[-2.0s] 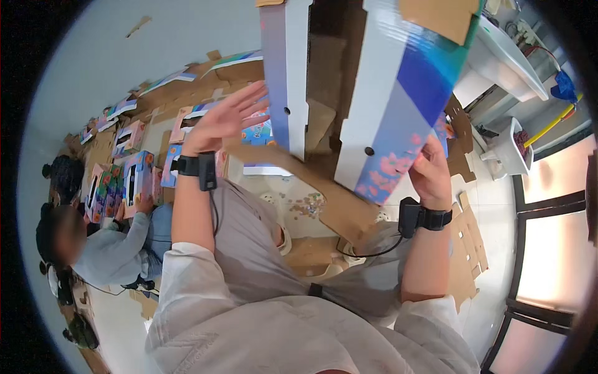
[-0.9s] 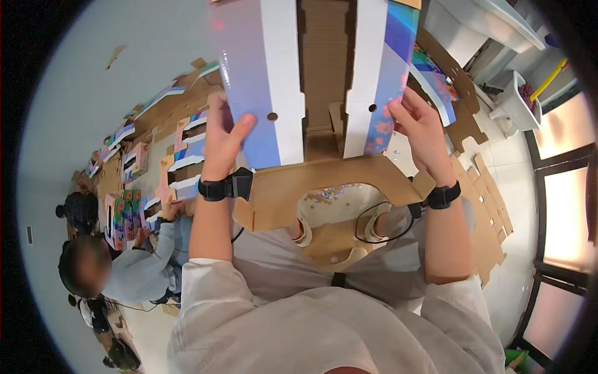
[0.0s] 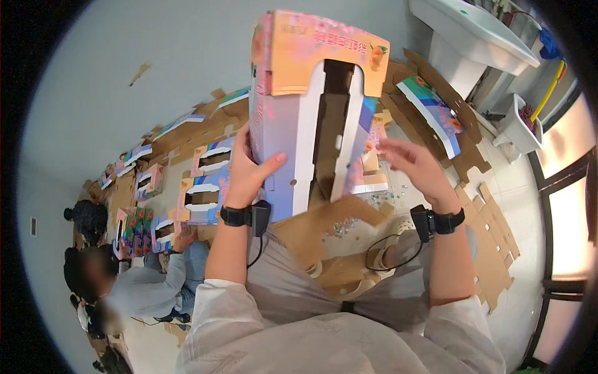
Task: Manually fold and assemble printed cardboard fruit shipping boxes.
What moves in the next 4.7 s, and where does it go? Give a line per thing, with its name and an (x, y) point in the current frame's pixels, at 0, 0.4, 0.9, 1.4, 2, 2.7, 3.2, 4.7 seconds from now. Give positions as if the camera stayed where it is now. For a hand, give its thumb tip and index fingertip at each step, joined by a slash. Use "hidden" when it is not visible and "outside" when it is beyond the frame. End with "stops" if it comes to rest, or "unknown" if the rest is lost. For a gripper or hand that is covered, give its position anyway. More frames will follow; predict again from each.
peach-printed cardboard box: (316, 117) (339, 117) (351, 114) (355, 116) (357, 110) (359, 112) (357, 113) (329, 139)
left hand: (284, 153)/(263, 123) (326, 169)/(290, 125) (329, 166)/(299, 125) (333, 170)/(302, 127) (332, 167)/(297, 126) (332, 167)/(301, 126) (330, 177)/(310, 132) (321, 128)/(277, 104)
right hand: (388, 156)/(380, 143) (413, 121)/(375, 119) (403, 122)/(374, 123) (397, 121)/(365, 119) (391, 123)/(359, 113) (393, 123)/(360, 113) (396, 123)/(367, 110) (324, 202)/(328, 193)

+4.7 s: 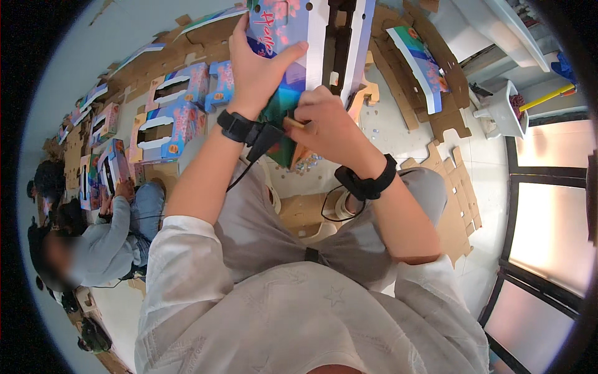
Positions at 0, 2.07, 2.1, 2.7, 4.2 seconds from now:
peach-printed cardboard box: (308, 61) (337, 53) (335, 53) (433, 23) (220, 71)
left hand: (301, 48)/(250, 18) (231, 71)/(229, 53) (222, 69)/(220, 52) (174, 51)/(178, 50) (319, 77)/(317, 77)
right hand: (292, 133)/(298, 123) (427, 86)/(422, 75) (435, 86)/(429, 76) (458, 81)/(457, 70) (302, 103)/(296, 93)

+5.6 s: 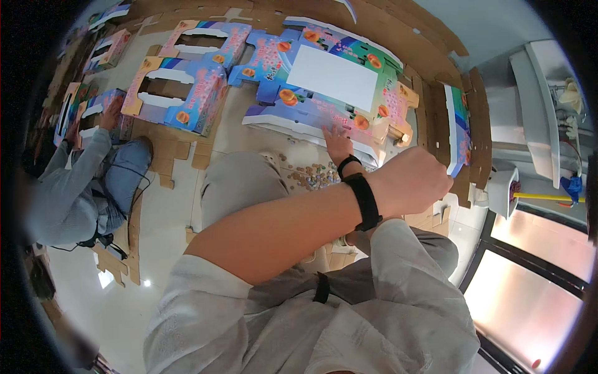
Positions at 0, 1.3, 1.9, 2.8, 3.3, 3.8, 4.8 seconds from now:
peach-printed cardboard box: (332, 79) (346, 91) (339, 120) stops
peach-printed cardboard box: (99, 117) (99, 117) (99, 117) (99, 117) (99, 117) (164, 92) (159, 93)
left hand: (428, 192)/(425, 189) (410, 233)/(416, 227) (406, 229)/(408, 223) (421, 219)/(420, 216) (410, 184)/(407, 176) (372, 143)/(366, 134) (378, 104)/(380, 76)
right hand: (333, 148)/(327, 125) (354, 160)/(358, 144) (354, 157)/(356, 143) (273, 139)/(275, 135) (234, 140)/(239, 140) (177, 103)/(214, 89) (191, 99)/(216, 91)

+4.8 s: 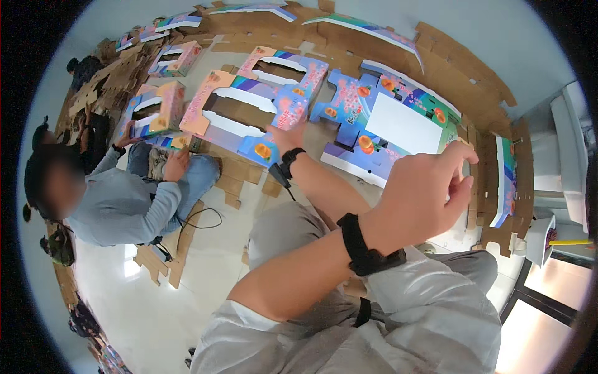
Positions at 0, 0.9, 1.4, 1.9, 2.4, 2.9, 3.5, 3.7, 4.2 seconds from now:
peach-printed cardboard box: (241, 117) (516, 161) (512, 180) (503, 181) (510, 173) (508, 178) (507, 177) (506, 174) (497, 173)
left hand: (467, 183)/(472, 164) (472, 145)/(461, 71) (481, 165)/(476, 116) (477, 168)/(471, 118) (494, 176)/(493, 128) (492, 183)/(494, 138) (489, 185)/(493, 138) (490, 186)/(494, 137) (492, 198)/(507, 161)
right hand: (271, 128)/(294, 124) (520, 222)/(542, 216) (516, 236)/(536, 234) (509, 225)/(540, 232) (506, 217)/(529, 228) (504, 214)/(530, 234) (504, 214)/(533, 233) (503, 212)/(530, 228) (481, 206)/(493, 208)

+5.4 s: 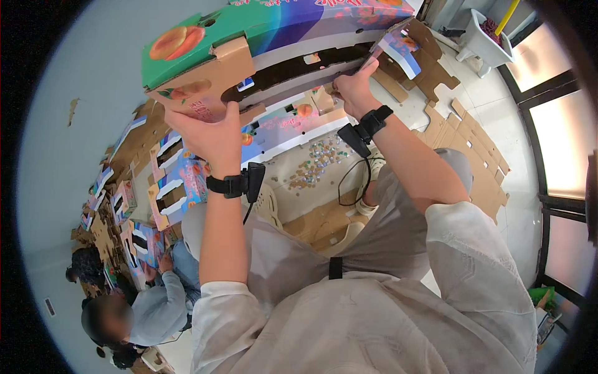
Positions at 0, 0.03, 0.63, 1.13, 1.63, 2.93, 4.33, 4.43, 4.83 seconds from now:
peach-printed cardboard box: (278, 54) (278, 54) (263, 55) (267, 47) (273, 45) (287, 36) (292, 62) (282, 70) (252, 75)
left hand: (231, 101)/(180, 98) (231, 101)/(180, 99) (214, 103)/(172, 105) (223, 93)/(149, 104) (217, 92)/(167, 93) (215, 116)/(192, 86) (201, 169)/(181, 147) (212, 177)/(185, 151) (186, 151)/(178, 153)
right hand: (334, 79)/(368, 60) (334, 79)/(369, 61) (334, 71)/(345, 59) (379, 41)/(388, 20) (390, 40)/(401, 11) (411, 29)/(411, 28) (445, 39)/(429, 36) (447, 36)/(429, 33) (412, 22)/(391, 20)

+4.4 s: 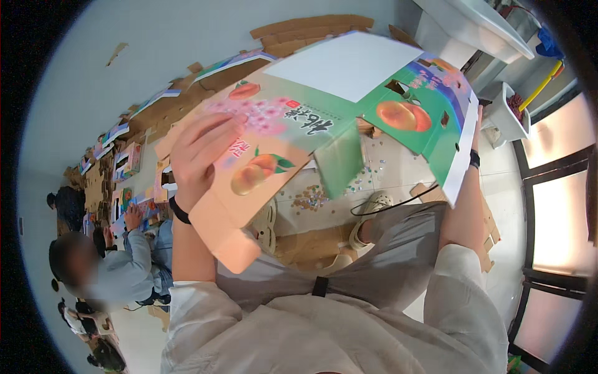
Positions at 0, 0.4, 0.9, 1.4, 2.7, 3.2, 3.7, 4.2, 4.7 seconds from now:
peach-printed cardboard box: (332, 93) (305, 88) (309, 95) (316, 122) (330, 129) (374, 104) (418, 163) (434, 182) (431, 173)
left hand: (250, 159)/(237, 126) (225, 131)/(216, 130) (215, 129)/(209, 126) (222, 152)/(230, 141) (318, 169)/(327, 149) (257, 116)/(267, 134) (289, 140)/(290, 170) (323, 195)/(324, 222) (330, 180)/(345, 199)
right hand: (474, 104)/(459, 97) (448, 85)/(430, 79) (457, 75)/(422, 71) (396, 110)/(394, 110) (325, 135)/(312, 145) (451, 83)/(440, 70) (479, 95)/(464, 79) (486, 107)/(468, 91) (488, 108)/(466, 93)

